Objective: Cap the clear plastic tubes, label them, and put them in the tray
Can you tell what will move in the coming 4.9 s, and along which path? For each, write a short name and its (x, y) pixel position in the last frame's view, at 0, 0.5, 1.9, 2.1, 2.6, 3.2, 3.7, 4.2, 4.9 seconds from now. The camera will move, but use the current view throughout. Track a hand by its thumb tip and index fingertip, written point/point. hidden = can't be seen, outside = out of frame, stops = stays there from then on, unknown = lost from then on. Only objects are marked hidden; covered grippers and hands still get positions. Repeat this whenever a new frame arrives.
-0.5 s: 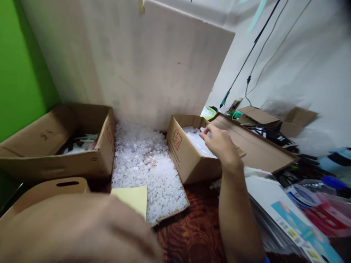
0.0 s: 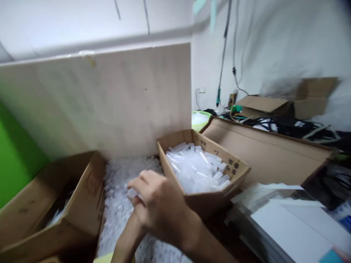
clear plastic tube: (133, 193) (140, 182) (139, 180) (144, 176) (145, 176) (140, 181) (140, 185) (124, 195) (133, 196)
small white plastic cap: hidden hidden hidden hidden (119, 181) (122, 185) (122, 190) hidden hidden
right hand: (131, 196)/(128, 196) (137, 183)/(141, 180) (133, 184)/(128, 186) (143, 176)/(136, 179) (142, 178)/(138, 178) (130, 185)/(132, 182) (124, 189)/(131, 186) (126, 188)/(132, 189) (121, 189)/(137, 195)

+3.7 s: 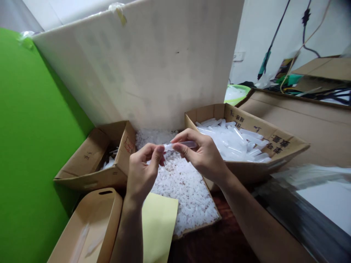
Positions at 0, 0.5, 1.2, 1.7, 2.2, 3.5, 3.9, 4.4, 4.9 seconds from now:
yellow sticker sheet: (159, 226) (159, 226) (159, 226) (159, 226) (159, 226) (159, 226) (151, 206) (149, 139) (149, 146)
clear plastic tube: (182, 145) (168, 152) (174, 155) (185, 136) (191, 147) (170, 182) (166, 172) (167, 166) (188, 146)
left hand: (165, 147)/(166, 158) (173, 153)/(169, 147) (170, 156)/(170, 154) (167, 165)/(166, 169) (179, 176)/(174, 173) (153, 176)/(154, 180) (147, 161)/(145, 166) (152, 144)/(157, 143) (143, 147)/(136, 135)
right hand: (170, 146)/(173, 146) (171, 145)/(174, 148) (166, 146)/(177, 154) (178, 132)/(180, 138) (187, 141)/(195, 154) (164, 195)/(175, 191) (165, 177)/(170, 180) (157, 160)/(155, 161) (166, 145)/(171, 152)

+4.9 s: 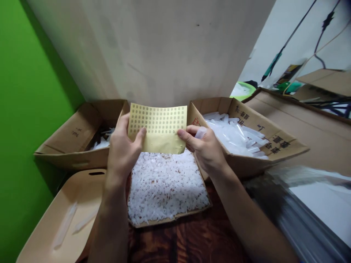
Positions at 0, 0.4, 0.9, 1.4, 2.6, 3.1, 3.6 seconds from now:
yellow sticker sheet: (158, 129) (173, 130) (173, 132) (172, 131) (171, 127) (171, 128) (169, 134)
clear plastic tube: (200, 134) (202, 137) (197, 139) (198, 140) (185, 144) stops
left hand: (147, 129)/(140, 115) (175, 137)/(178, 134) (173, 136)/(174, 137) (169, 136)/(171, 139) (181, 143)/(180, 146) (183, 141)/(182, 144) (180, 140)/(173, 131)
right hand: (176, 130)/(179, 138) (176, 131)/(183, 142) (173, 130)/(186, 144) (172, 132)/(186, 146) (180, 142)/(174, 145) stops

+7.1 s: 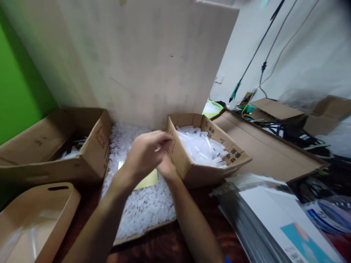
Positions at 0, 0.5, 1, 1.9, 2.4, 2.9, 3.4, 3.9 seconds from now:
clear plastic tube: hidden hidden (159, 127) (137, 152) (138, 147) (166, 134) (154, 149) (156, 147)
left hand: (171, 142)/(174, 143) (188, 155)/(196, 153) (166, 130)/(168, 126) (144, 151)/(133, 161) (149, 148)/(143, 157) (142, 161)/(145, 162) (137, 156)/(138, 156) (136, 154)/(137, 156)

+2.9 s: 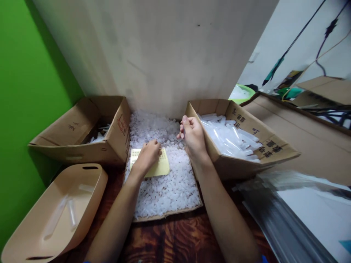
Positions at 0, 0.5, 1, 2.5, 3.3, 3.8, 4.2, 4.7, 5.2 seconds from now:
clear plastic tube: (188, 123) (172, 139) (174, 137) (161, 136) (166, 134) (161, 132) (162, 132) (165, 133) (165, 134)
left hand: (160, 150)/(163, 151) (156, 145)/(156, 145) (155, 143)/(155, 145) (155, 136)/(158, 128) (158, 135)/(156, 133) (161, 131)/(159, 137) (163, 134)/(157, 137) (158, 127)/(160, 145) (161, 133)/(161, 137)
right hand: (181, 115)/(181, 124) (170, 148)/(165, 148) (170, 144)/(168, 145) (157, 140)/(152, 133) (158, 133)/(161, 132) (162, 128)/(166, 132) stops

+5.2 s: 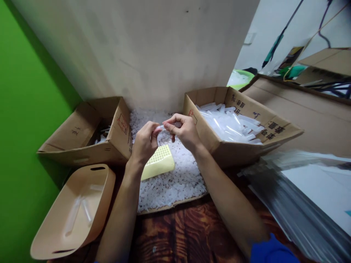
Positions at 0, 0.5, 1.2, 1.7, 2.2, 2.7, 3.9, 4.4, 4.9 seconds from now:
yellow sticker sheet: (158, 162) (157, 164) (147, 142) (158, 132) (158, 131) (158, 130) (155, 120) stops
clear plastic tube: (165, 128) (178, 120) (168, 132) (176, 128) (175, 129) (175, 129) (169, 134) (169, 134) (173, 135)
left hand: (161, 127)/(162, 131) (160, 155)/(157, 149) (145, 128)/(145, 128) (160, 135)/(157, 132) (157, 134)/(156, 132) (155, 133)/(156, 135) (166, 132)/(166, 133) (166, 131)/(166, 129) (175, 134)/(170, 133)
right hand: (161, 122)/(166, 126) (169, 116)/(173, 121) (154, 144)/(159, 144) (158, 134)/(159, 136) (159, 133)/(159, 135) (160, 133)/(163, 136) (165, 134)/(164, 140) (166, 134)/(164, 139) (166, 133)/(172, 139)

